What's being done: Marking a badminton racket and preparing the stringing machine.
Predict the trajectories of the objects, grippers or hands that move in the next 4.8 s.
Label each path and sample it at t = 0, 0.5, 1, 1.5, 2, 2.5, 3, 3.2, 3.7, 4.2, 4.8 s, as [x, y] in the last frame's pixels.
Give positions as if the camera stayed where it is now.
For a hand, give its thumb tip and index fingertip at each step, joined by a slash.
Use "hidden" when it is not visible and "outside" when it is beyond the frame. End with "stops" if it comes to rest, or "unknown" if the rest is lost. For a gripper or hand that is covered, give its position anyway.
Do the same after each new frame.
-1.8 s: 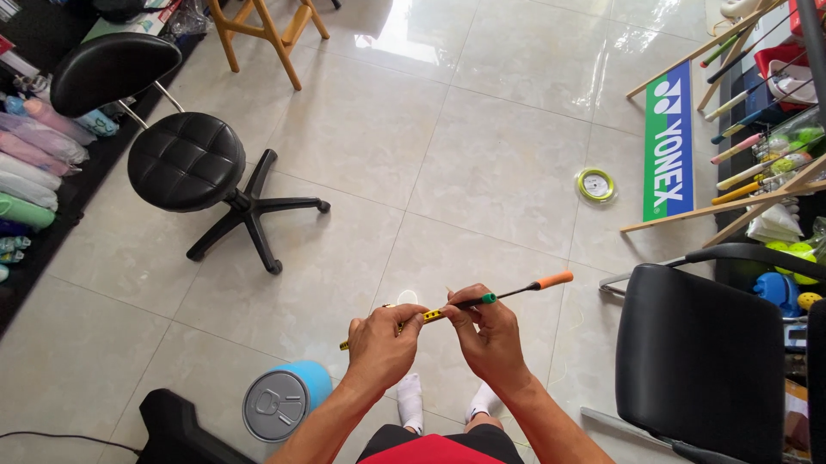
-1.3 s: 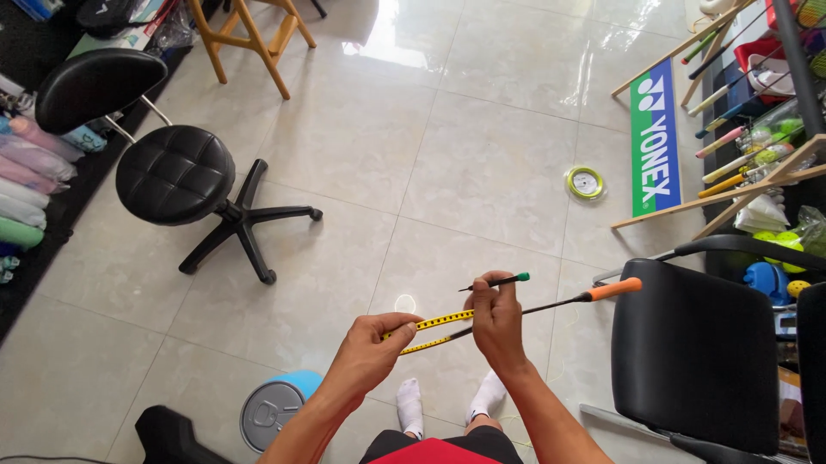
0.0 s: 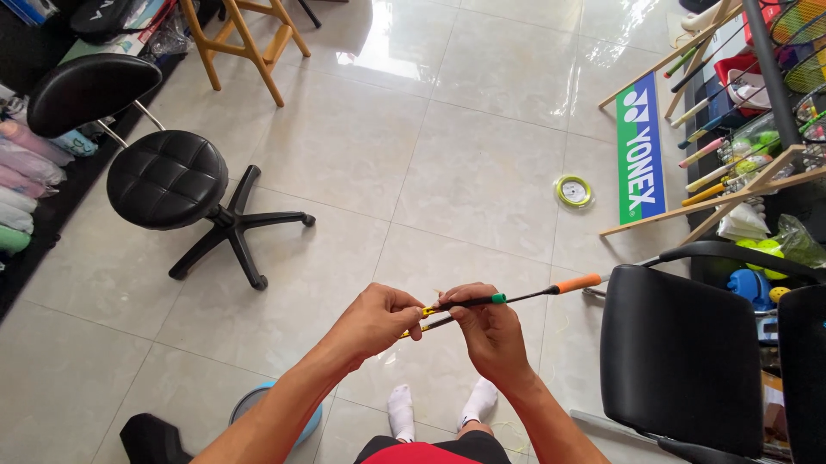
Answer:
yellow and black badminton racket with orange grip: [512, 300] [505, 301] [490, 297] [503, 306] [577, 326] [630, 327] [629, 320] [616, 312] [611, 314] [635, 313] [622, 305]
black awl tool with green cap: [474, 302] [466, 308] [457, 307] [472, 313] [537, 323] [586, 329] [582, 326] [578, 321] [574, 319] [597, 315] [587, 315]
left hand: [416, 315]/[426, 321] [415, 318]/[425, 327] [414, 319]/[421, 320] [426, 325]/[434, 331] [479, 335]/[484, 340] [524, 347]/[530, 347] [527, 342]/[531, 341] [522, 342]/[526, 336] [523, 343]/[526, 338] [526, 340]/[531, 340] [529, 339]/[531, 335]
right hand: [455, 308]/[454, 300] [451, 316]/[449, 308] [440, 315]/[439, 309] [451, 319]/[454, 314] [515, 330]/[514, 322] [567, 337]/[565, 333] [572, 335]/[565, 331] [562, 331]/[562, 325] [554, 330]/[557, 325] [575, 325]/[575, 319] [569, 324]/[570, 318]

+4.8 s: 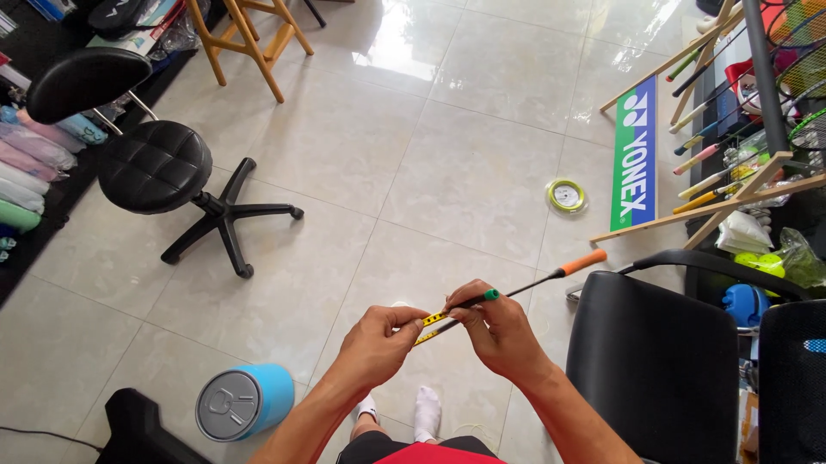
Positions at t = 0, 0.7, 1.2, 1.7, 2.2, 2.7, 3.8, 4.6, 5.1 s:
black awl tool with green cap: [472, 302] [470, 307] [487, 306] [473, 307] [468, 303] [464, 304] [475, 299] [470, 301] [489, 296]
left hand: [418, 323]/[428, 321] [416, 326]/[424, 326] [412, 327]/[425, 325] [410, 330]/[417, 327] stops

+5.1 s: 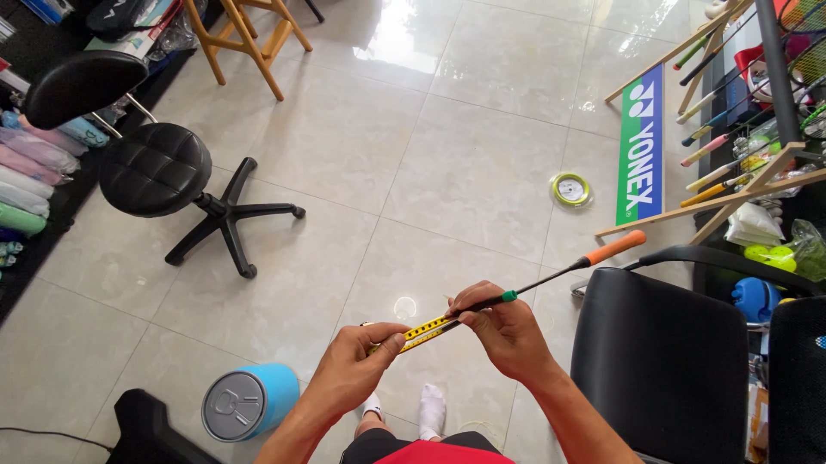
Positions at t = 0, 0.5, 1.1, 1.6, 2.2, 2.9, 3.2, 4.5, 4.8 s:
yellow and black badminton racket with orange grip: [521, 290] [508, 295] [498, 294] [532, 301] [505, 309] [502, 296] [498, 297] [490, 299] [510, 305]
black awl tool with green cap: [487, 303] [475, 313] [466, 308] [503, 284] [468, 291] [465, 305] [461, 304] [452, 309] [467, 308]
right hand: [460, 316]/[459, 310] [456, 324]/[453, 319] [443, 320]/[446, 315] [484, 286]/[482, 282] [449, 295]/[456, 292] [446, 316]/[444, 307] [443, 315]/[440, 307] [435, 322]/[431, 316] [448, 319]/[444, 314]

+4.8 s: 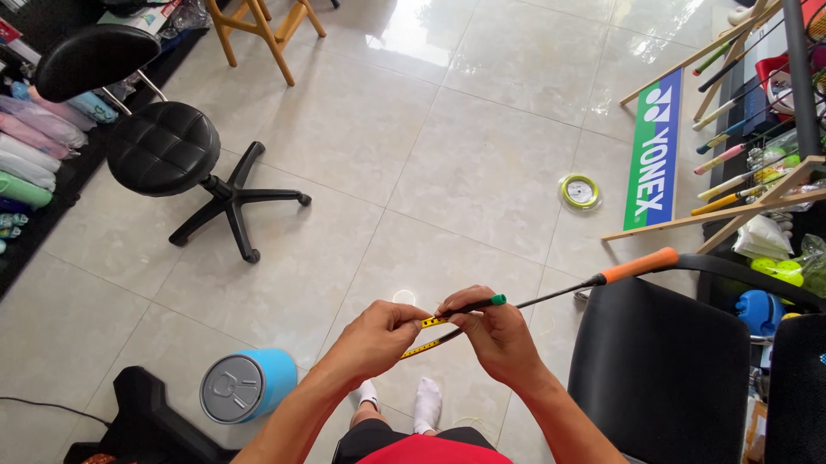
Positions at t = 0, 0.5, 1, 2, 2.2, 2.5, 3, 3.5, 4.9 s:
yellow and black badminton racket with orange grip: [520, 305] [519, 305] [519, 306] [504, 303] [516, 299] [520, 299] [519, 303] [501, 298] [509, 302]
left hand: [413, 326]/[427, 323] [415, 326]/[426, 327] [416, 330]/[425, 328] [408, 329]/[415, 325] [408, 326]/[419, 324] [408, 327]/[420, 325] [410, 330]/[419, 326] [411, 331]/[420, 328] [405, 341]/[413, 335]

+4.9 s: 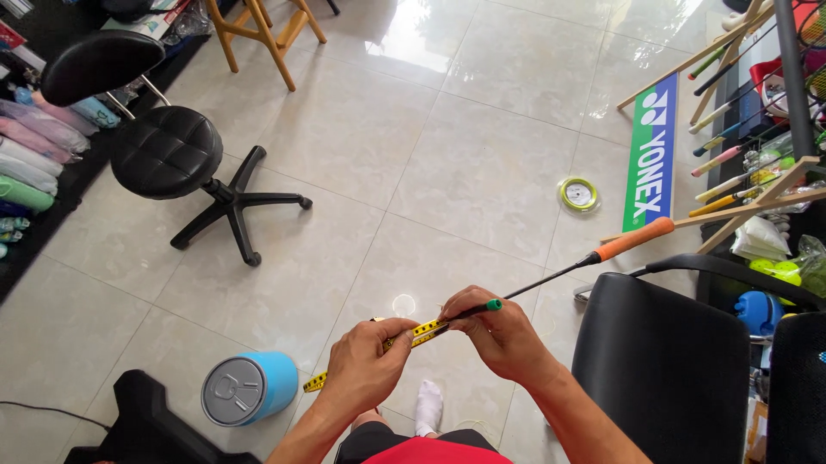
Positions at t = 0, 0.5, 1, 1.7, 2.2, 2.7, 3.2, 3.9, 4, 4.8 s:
yellow and black badminton racket with orange grip: [508, 296] [501, 299] [531, 291] [511, 292] [508, 287] [510, 288] [508, 292] [497, 308] [486, 310] [431, 309]
black awl tool with green cap: [475, 309] [468, 308] [493, 300] [478, 304] [477, 301] [479, 301] [486, 305] [458, 294] [444, 296] [390, 313]
left hand: [407, 336]/[415, 331] [404, 340]/[410, 335] [405, 333]/[417, 329] [404, 336]/[411, 329] [406, 335]/[413, 327] [408, 334]/[417, 327] [403, 333]/[415, 330] [412, 333]/[421, 318] [402, 333]/[415, 324] [338, 328]/[348, 330]
right hand: [460, 321]/[450, 315] [445, 322]/[445, 316] [467, 313]/[463, 307] [453, 317]/[452, 311] [447, 312]/[450, 308] [449, 308]/[454, 308] [454, 310]/[456, 306] [438, 295]/[447, 294] [426, 297]/[436, 296] [372, 320]/[372, 311]

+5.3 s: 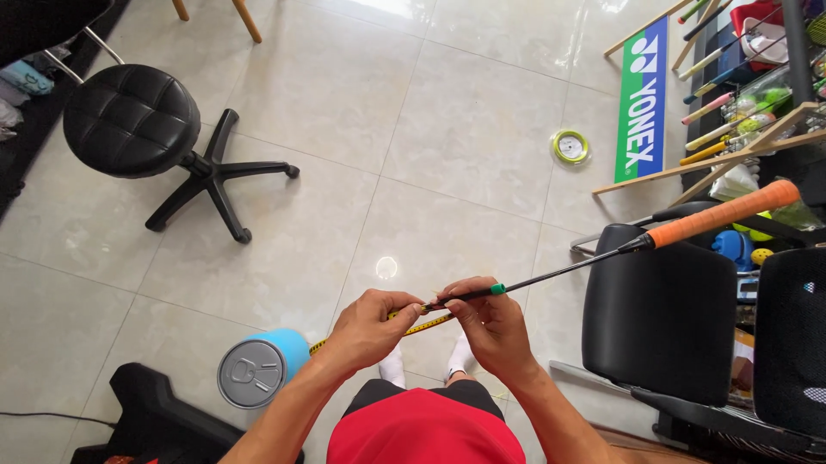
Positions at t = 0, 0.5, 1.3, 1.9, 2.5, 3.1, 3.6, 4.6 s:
yellow and black badminton racket with orange grip: [511, 287] [498, 288] [503, 265] [501, 264] [529, 262] [523, 268] [541, 233] [511, 251]
black awl tool with green cap: [472, 295] [458, 298] [464, 273] [475, 279] [491, 274] [481, 276] [520, 256] [487, 269]
left hand: [417, 308]/[422, 310] [416, 308]/[418, 308] [418, 286]/[421, 287] [424, 288]/[427, 289] [415, 288]/[417, 291] [413, 292]/[415, 290] [408, 277]/[418, 279] [408, 286]/[413, 290]
right hand: [453, 304]/[451, 293] [439, 306]/[438, 297] [436, 277]/[444, 278] [444, 274]/[457, 282] [463, 281]/[463, 273] [461, 287]/[457, 281] [493, 257]/[495, 249] [463, 275]/[462, 266]

